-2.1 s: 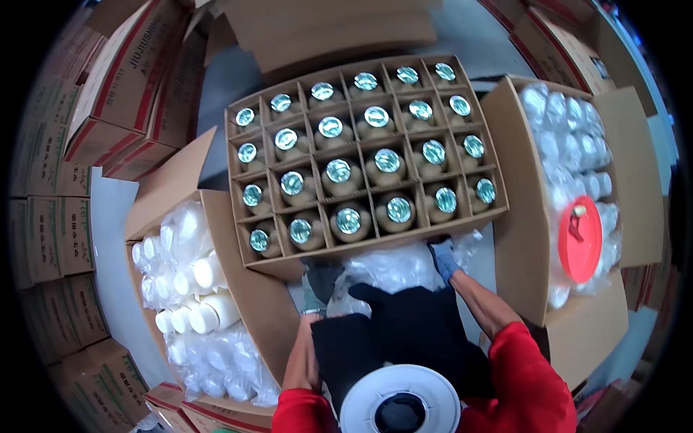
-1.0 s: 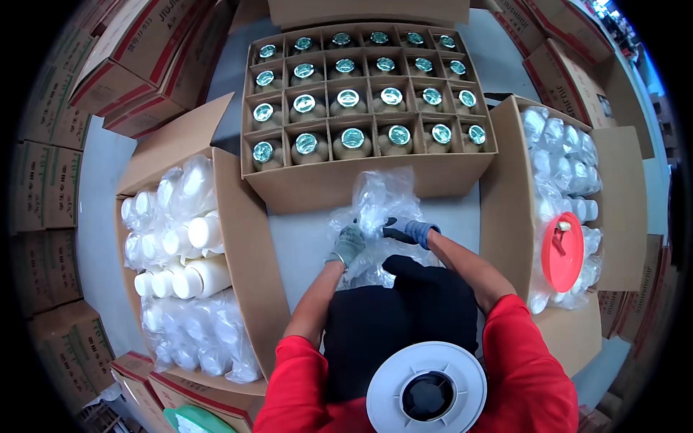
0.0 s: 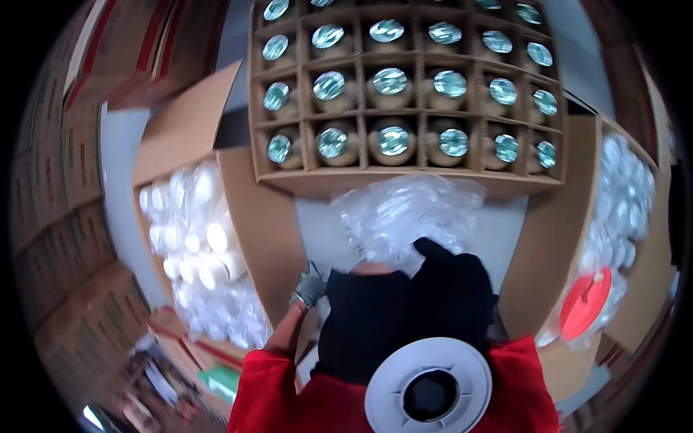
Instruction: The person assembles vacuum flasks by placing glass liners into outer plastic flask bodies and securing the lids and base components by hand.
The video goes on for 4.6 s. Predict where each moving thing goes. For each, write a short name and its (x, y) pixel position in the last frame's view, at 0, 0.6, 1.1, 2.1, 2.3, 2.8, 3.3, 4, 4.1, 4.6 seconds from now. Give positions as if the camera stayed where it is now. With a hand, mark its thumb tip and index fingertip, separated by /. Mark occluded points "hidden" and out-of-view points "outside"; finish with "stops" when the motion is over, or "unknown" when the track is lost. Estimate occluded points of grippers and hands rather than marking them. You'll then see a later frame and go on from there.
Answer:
pile of clear plastic bags: (409, 219) (376, 204) (368, 197) (419, 200) (406, 196) (414, 199) (540, 252) stops
left hand: (342, 281)/(332, 264) (353, 214)/(356, 210) (390, 208)/(388, 200) (427, 204)/(427, 193) (400, 208)/(404, 201) (424, 215)/(424, 207) (382, 181)/(398, 166) (268, 77)/(240, 67) (268, 79)/(239, 68) (265, 89)/(237, 72)
right hand: (445, 238)/(447, 236) (439, 190)/(443, 189) (469, 195)/(474, 192) (434, 204)/(433, 196) (424, 197)/(422, 189) (441, 210)/(436, 199) (486, 186)/(487, 174) unknown

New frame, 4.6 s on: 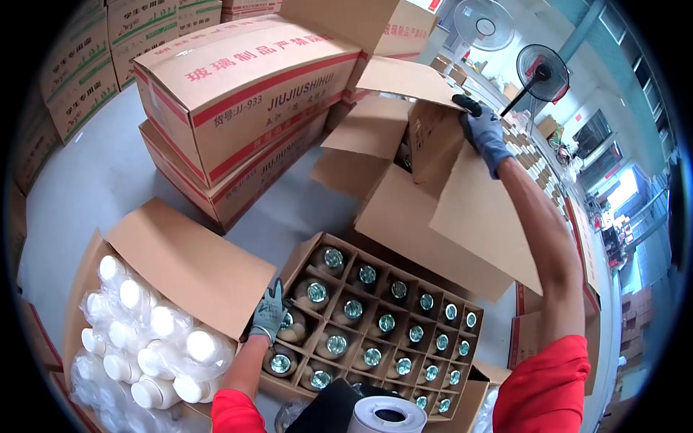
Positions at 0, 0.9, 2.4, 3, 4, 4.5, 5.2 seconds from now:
silver glass liner with white stopper: hidden hidden (570, 308) (509, 399) (496, 393) (478, 405) (500, 430)
divided carton of white-capped glass liners: (498, 168) (530, 267) (506, 264) (445, 329) (447, 342) (429, 346) (427, 341)
left hand: (287, 309)/(276, 279) (276, 273)/(281, 258) (358, 254)/(372, 252) (277, 291)/(289, 281) (251, 386)/(250, 363) (230, 348)/(228, 325) outside/(499, 416)
right hand: (468, 113)/(460, 98) (490, 386)/(492, 368) (476, 383)/(483, 371) (373, 427)/(378, 420) (509, 389)/(509, 387) (484, 398)/(494, 393) outside

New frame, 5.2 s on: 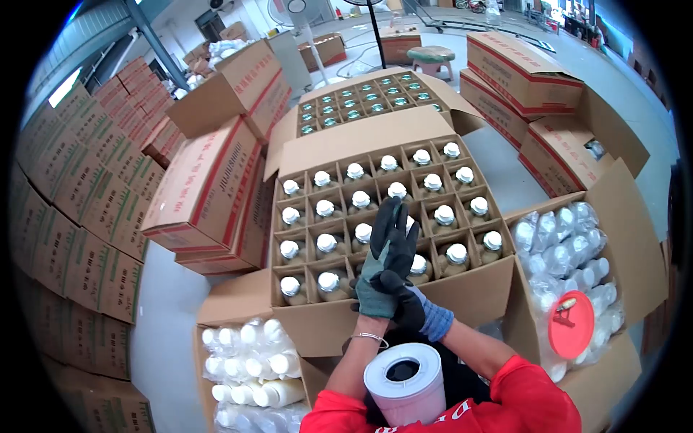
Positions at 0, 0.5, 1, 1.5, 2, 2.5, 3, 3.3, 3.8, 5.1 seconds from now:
white plastic flask body: (409, 392) (409, 392) (409, 392) (409, 392) (409, 392) (409, 392) (409, 392) (409, 392) (409, 392) (372, 399)
round white flask base with black plug: (402, 370) (402, 370) (402, 370) (428, 358) (420, 360) (413, 286) (411, 262) (396, 252) stops
white flask cup lid: hidden hidden (441, 432) (441, 432) (441, 432) (441, 432) (441, 432) (441, 432) (441, 432) (429, 407)
silver glass liner with white stopper: (491, 246) (491, 246) (491, 246) (491, 246) (491, 246) (491, 246) (487, 246) (486, 243) (416, 313) hidden
left hand: (396, 252)/(393, 229) (406, 263)/(405, 240) (402, 346)/(416, 335) (397, 370)/(400, 351) (417, 382)/(418, 339) (382, 298)/(408, 279) (425, 295)/(430, 267) (431, 277)/(428, 254) (396, 294)/(391, 259) (352, 397)/(341, 382)
right hand: (387, 278)/(366, 279) (392, 338)/(387, 314) (477, 251)/(483, 228) (468, 366)/(459, 358) (440, 374)/(433, 337) (422, 308)/(410, 275) (466, 249)/(468, 236) (489, 244)/(491, 223) (461, 351)/(465, 313) (431, 411)/(424, 384)

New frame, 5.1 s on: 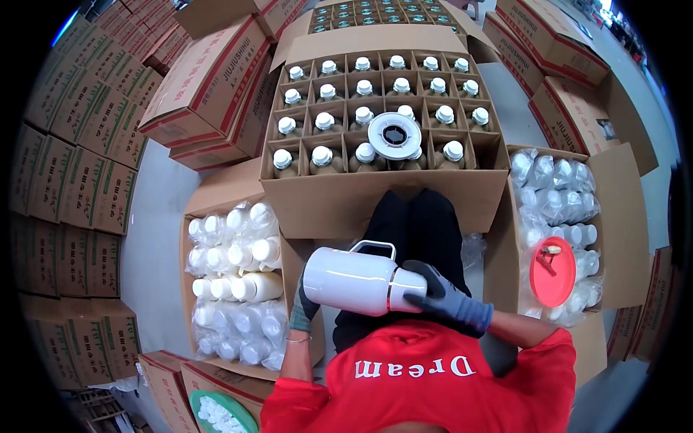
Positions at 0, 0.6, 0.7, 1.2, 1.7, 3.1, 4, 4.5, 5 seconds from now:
white plastic flask body: (349, 281) (350, 271) (349, 270) (361, 252) (340, 270) (354, 242) (398, 261) stops
round white flask base with black plug: (394, 135) (394, 135) (394, 135) (394, 135) (394, 135) (394, 135) (394, 135) (388, 160) (396, 168)
white flask cup lid: (409, 290) (414, 299) (414, 299) (414, 299) (405, 296) (423, 259) (398, 300) (401, 308) (401, 308)
silver glass liner with white stopper: hidden (384, 267) (386, 264) (386, 222) (386, 266) hidden hidden (403, 241) (403, 241)
left hand: (328, 285)/(320, 266) (353, 281)/(346, 249) (353, 282)/(346, 245) (382, 283)/(373, 245) (339, 286)/(335, 263) (326, 254)/(331, 237) (413, 229)/(399, 225) (340, 148)/(377, 145) (398, 197)/(396, 160)
right hand: (410, 299)/(405, 267) (388, 290)/(376, 234) (385, 286)/(369, 227) (371, 245)/(375, 191) (392, 309)/(398, 265) (444, 250)/(428, 236) (421, 178)/(422, 159) (414, 158)/(411, 131) (408, 175)/(403, 158)

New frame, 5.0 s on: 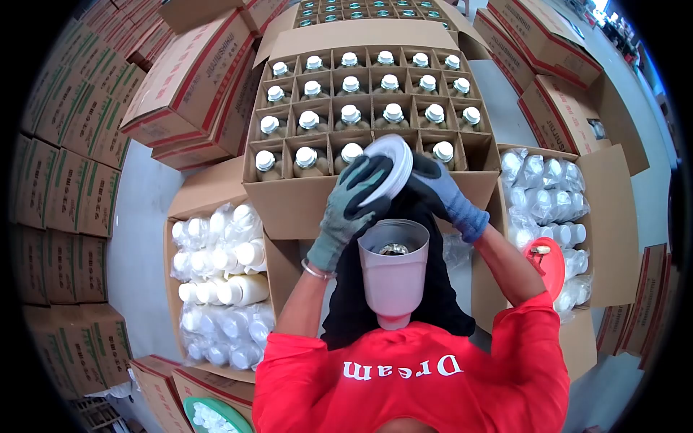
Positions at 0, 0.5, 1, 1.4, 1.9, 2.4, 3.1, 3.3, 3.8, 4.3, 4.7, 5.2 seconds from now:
white plastic flask body: (393, 271) (396, 288) (405, 300) (409, 321) (427, 289) (442, 269) (366, 254) (373, 252) (359, 249) (352, 263) (366, 281) (359, 286)
round white flask base with black plug: (384, 171) (394, 253) (422, 286) (447, 306) (465, 279) (433, 260) (392, 237) (400, 235) (376, 224) (381, 244) (405, 278) (391, 278)
white flask cup lid: (393, 320) (396, 321) (375, 330) (360, 336) (374, 310) (366, 264) (338, 285) (332, 290) (327, 291) hidden hidden hidden
red plastic basin: (545, 268) (545, 268) (545, 268) (545, 268) (545, 268) (545, 268) (542, 230) (495, 154) (488, 150) stops
red two-pronged wrench: (536, 262) (536, 262) (536, 262) (536, 262) (536, 262) (536, 262) (536, 262) (536, 262) (462, 143) (414, 229) (425, 272) (436, 256)
left hand: (388, 206)/(386, 167) (390, 281)/(400, 242) (380, 266)/(378, 241) (396, 292)/(401, 291) (399, 264)/(411, 254) (433, 275)/(451, 263) (328, 238)/(333, 230) (335, 238)/(339, 233) (320, 231)/(331, 231) (339, 237)/(349, 232) (347, 251)/(355, 248) (357, 250)/(369, 249)
right hand: (398, 181)/(393, 163) (400, 242)/(388, 225) (435, 294)/(441, 261) (447, 327)/(440, 291) (476, 271)/(482, 241) (487, 245)/(468, 233) (518, 259)/(522, 246) (485, 202)/(486, 188) (474, 151)/(467, 137) (426, 249)/(408, 249) (418, 296)/(402, 269) (438, 291)/(426, 294)

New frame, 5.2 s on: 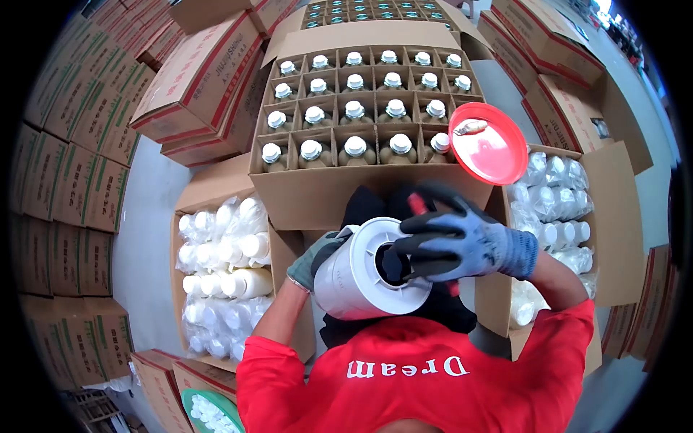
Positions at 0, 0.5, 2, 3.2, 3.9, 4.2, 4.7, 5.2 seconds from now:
white plastic flask body: (360, 275) (355, 255) (385, 298) (385, 298) (384, 288) (335, 304) (253, 289) (273, 288)
round white flask base with black plug: (391, 265) (397, 244) hidden hidden hidden hidden hidden hidden
white flask cup lid: hidden hidden (375, 248) (375, 248) (366, 238) (287, 278) (227, 288) (269, 280)
red two-pronged wrench: (435, 244) (416, 259) (488, 153) stops
clear plastic bag: hidden hidden (560, 141) (339, 200) (378, 267) (324, 300) (250, 288) (271, 287)
left hand: (357, 234)/(369, 234) (336, 221)/(344, 219) (396, 187)/(401, 151) (276, 213)/(294, 199) (349, 297)/(333, 287) (298, 329)/(302, 321) (246, 311)/(244, 307) (223, 293)/(224, 295)
right hand: (434, 269)/(421, 270) (431, 270)/(421, 245) (584, 116)/(574, 110) (383, 177)/(377, 156) (431, 331)/(422, 321) (389, 326)/(378, 316) (298, 288)/(289, 275) (320, 260)/(309, 251)

